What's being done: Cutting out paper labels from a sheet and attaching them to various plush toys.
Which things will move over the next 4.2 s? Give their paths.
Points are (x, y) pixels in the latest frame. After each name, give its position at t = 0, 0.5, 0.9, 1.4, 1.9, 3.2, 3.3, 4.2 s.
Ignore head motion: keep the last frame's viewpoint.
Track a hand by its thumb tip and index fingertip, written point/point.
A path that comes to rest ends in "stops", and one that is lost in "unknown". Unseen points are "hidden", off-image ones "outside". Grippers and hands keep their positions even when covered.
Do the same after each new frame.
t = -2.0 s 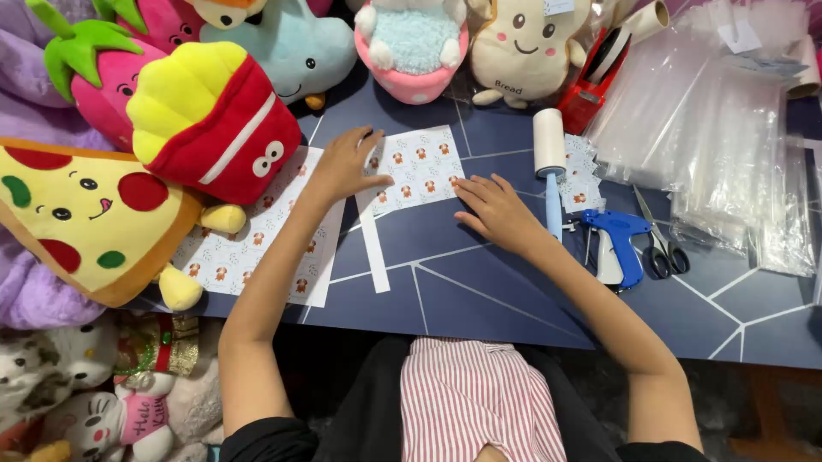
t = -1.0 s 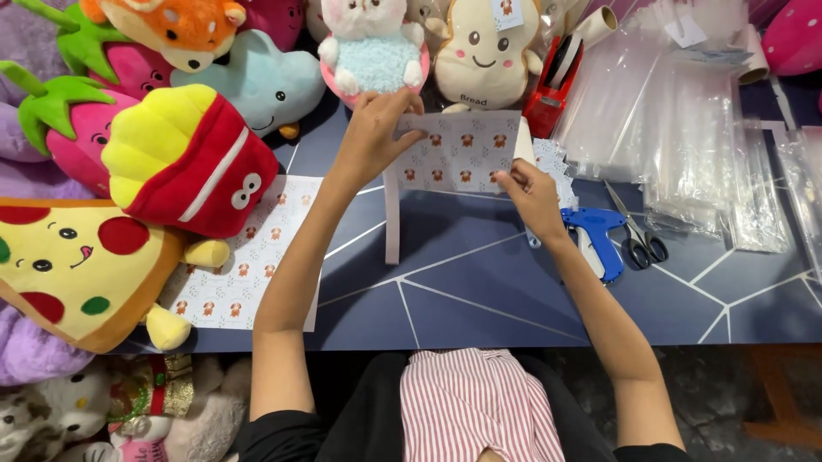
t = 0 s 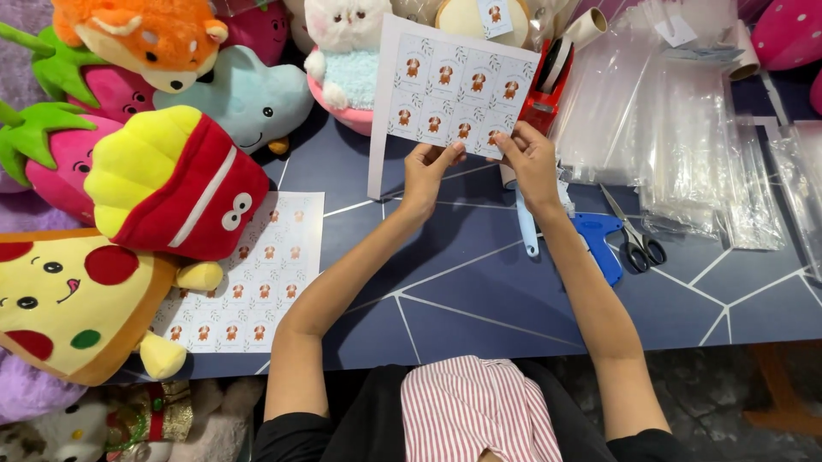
small sheet of dog labels with a white strip: (455, 98) (419, 76) (430, 80) (427, 80) (415, 73) (411, 54) (413, 56) (418, 59)
black-handled scissors: (631, 234) (629, 232) (628, 230) (630, 236) (673, 222) (449, 140) stops
left hand: (461, 145)/(456, 148) (437, 122)/(435, 131) (445, 127)/(443, 136) (444, 127)/(442, 133) (435, 122)/(433, 131) (435, 110)/(426, 129) (440, 111)/(430, 128) (442, 114)/(434, 128)
right hand: (496, 133)/(494, 126) (614, 164)/(606, 159) (655, 244)/(655, 239) (635, 258)/(649, 258) (674, 246)/(666, 243) (431, 185)/(428, 169) stops

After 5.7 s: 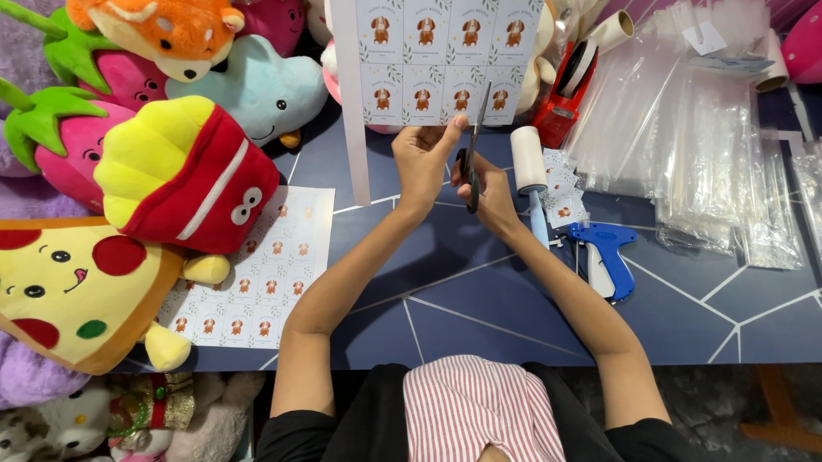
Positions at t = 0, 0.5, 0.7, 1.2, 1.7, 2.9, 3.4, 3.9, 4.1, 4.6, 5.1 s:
small sheet of dog labels with a white strip: (442, 62) (441, 62) (441, 62) (442, 64) (440, 65) (449, 74) stops
left hand: (462, 119)/(453, 131) (463, 119)/(456, 128) (462, 122)/(455, 132) (462, 122)/(455, 136) (462, 124)/(455, 136) (471, 133)/(467, 139) stops
right hand: (453, 187)/(451, 179) (453, 185)/(452, 182) (453, 182)/(453, 182) (451, 179)/(454, 187) (451, 176)/(456, 188) (455, 173)/(461, 187) stops

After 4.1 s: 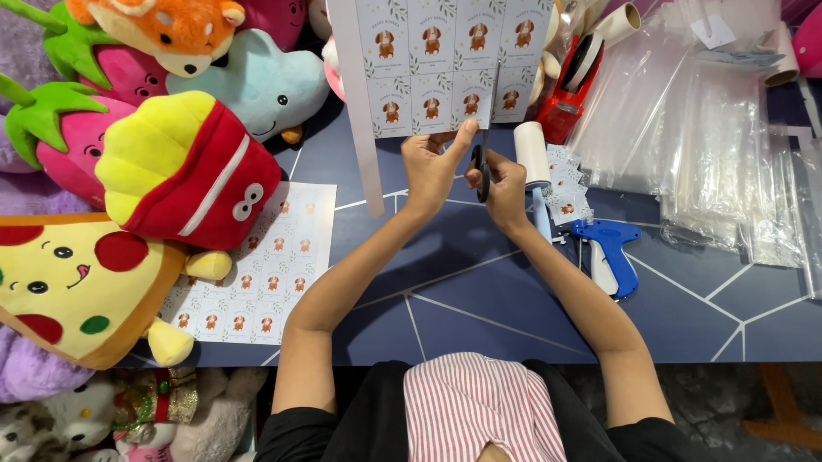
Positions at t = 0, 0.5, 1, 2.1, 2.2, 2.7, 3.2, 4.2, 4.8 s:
small sheet of dog labels with a white strip: (451, 69) (451, 71) (452, 71) (410, 44) (383, 36) (450, 58) (481, 106) (448, 36) (450, 38)
black-handled scissors: (487, 136) (487, 135) (486, 136) (458, 149) (448, 152) (623, 81) (606, 99) (536, 158) (480, 156)
left hand: (470, 131)/(466, 129) (471, 131)/(465, 127) (473, 128)/(468, 127) (434, 102)/(432, 116) (404, 91)/(408, 118) (430, 119)/(433, 106) (445, 144)/(451, 122) (431, 112)/(426, 90) (442, 115)/(429, 108)
right hand: (462, 168)/(467, 182) (462, 166)/(467, 181) (459, 163)/(469, 183) (441, 184)/(448, 181) (443, 192)/(455, 190) (606, 101)/(567, 93) (541, 145)/(556, 144) (523, 196)/(531, 185) (474, 198)/(477, 190)

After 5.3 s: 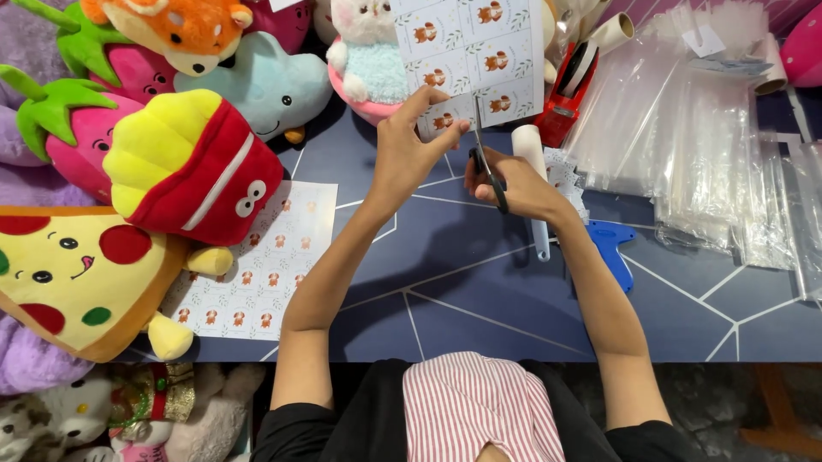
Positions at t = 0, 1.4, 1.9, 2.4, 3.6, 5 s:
right hand: (465, 190)/(470, 182) (473, 193)/(458, 171) (475, 194)/(458, 174) (476, 193)/(469, 188) (468, 189)/(478, 195) (466, 186)/(475, 196)

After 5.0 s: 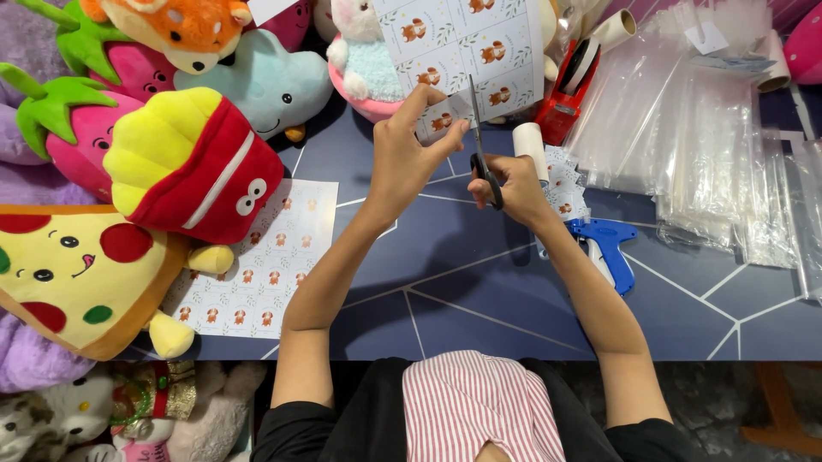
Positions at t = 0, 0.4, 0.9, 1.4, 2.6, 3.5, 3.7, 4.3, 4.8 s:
small sheet of dog labels with a white strip: (459, 44) (460, 42) (459, 42) (460, 44) (459, 45) (459, 46) (459, 45) (461, 47) (472, 55)
left hand: (466, 122)/(445, 117) (465, 121)/(442, 118) (466, 121)/(443, 118) (465, 121)/(442, 118) (466, 123)/(444, 119) (467, 127)/(456, 109) (468, 126)/(456, 107) (470, 128)/(457, 108) (476, 138)/(463, 120)

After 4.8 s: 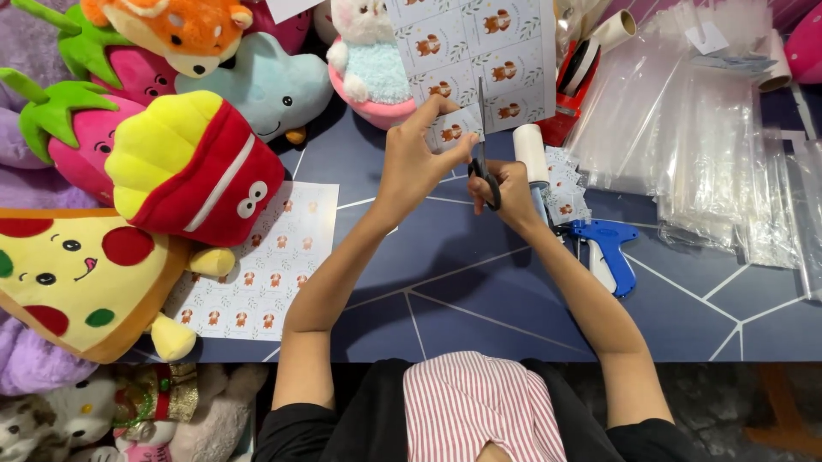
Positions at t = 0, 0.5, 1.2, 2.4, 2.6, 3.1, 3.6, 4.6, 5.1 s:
small sheet of dog labels with a white strip: (470, 58) (473, 57) (451, 48) (466, 145) (479, 133) (460, 86) (455, 92) (470, 112) (440, 81)
black-handled scissors: (483, 145) (484, 144) (472, 174) (480, 192) (482, 195) (482, 195) (482, 195) (482, 195) (476, 185)
left hand: (474, 140)/(462, 122) (475, 138)/(465, 120) (436, 98)/(441, 85) (464, 191)/(466, 182) (467, 189)/(463, 172) (457, 134)/(447, 129) (458, 129)/(446, 138) (421, 108)/(398, 66) (388, 91)/(379, 75)
right hand: (461, 177)/(475, 198) (461, 175)/(475, 199) (469, 203)/(501, 209) (500, 167)/(488, 162) (505, 161)/(498, 152) (515, 153)/(504, 133) (483, 137)/(496, 106) (511, 123)/(512, 104) (491, 196)/(496, 196)

